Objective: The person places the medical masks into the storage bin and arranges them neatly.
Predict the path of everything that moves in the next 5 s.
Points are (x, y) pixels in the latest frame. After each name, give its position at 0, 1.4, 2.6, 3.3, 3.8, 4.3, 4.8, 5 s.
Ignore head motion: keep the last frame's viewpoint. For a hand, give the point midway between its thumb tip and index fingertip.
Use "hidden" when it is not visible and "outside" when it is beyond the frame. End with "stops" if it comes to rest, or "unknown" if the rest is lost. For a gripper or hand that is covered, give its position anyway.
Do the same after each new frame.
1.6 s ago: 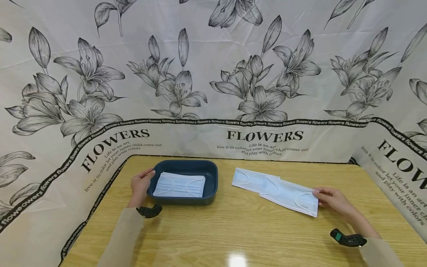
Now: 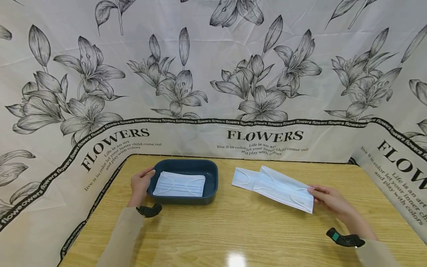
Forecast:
light blue medical mask: (284, 189) (225, 171) (188, 176) (179, 183) stops
right hand: (312, 188) (254, 168) (216, 167) (208, 171) (206, 175) (205, 179) (206, 172) (208, 170)

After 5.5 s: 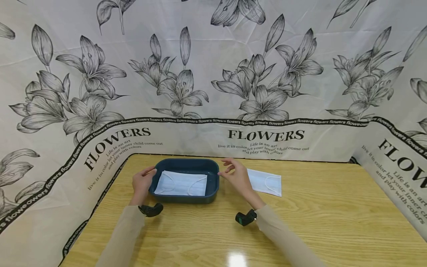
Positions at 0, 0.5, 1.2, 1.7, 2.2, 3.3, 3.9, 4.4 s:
right hand: (226, 166) (247, 165) (272, 170) (282, 172) (281, 175) (280, 173) (279, 171) (280, 166)

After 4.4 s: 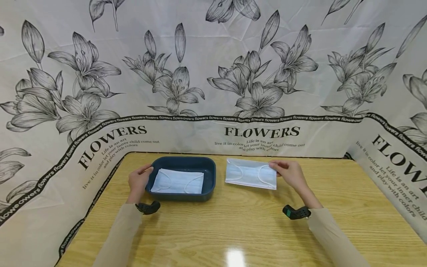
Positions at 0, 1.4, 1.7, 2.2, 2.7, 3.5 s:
light blue medical mask: (251, 174) (226, 165) (212, 167) (191, 173) (178, 179) (178, 180)
right hand: (276, 163) (252, 153) (238, 156) (217, 162) (203, 167) (201, 170)

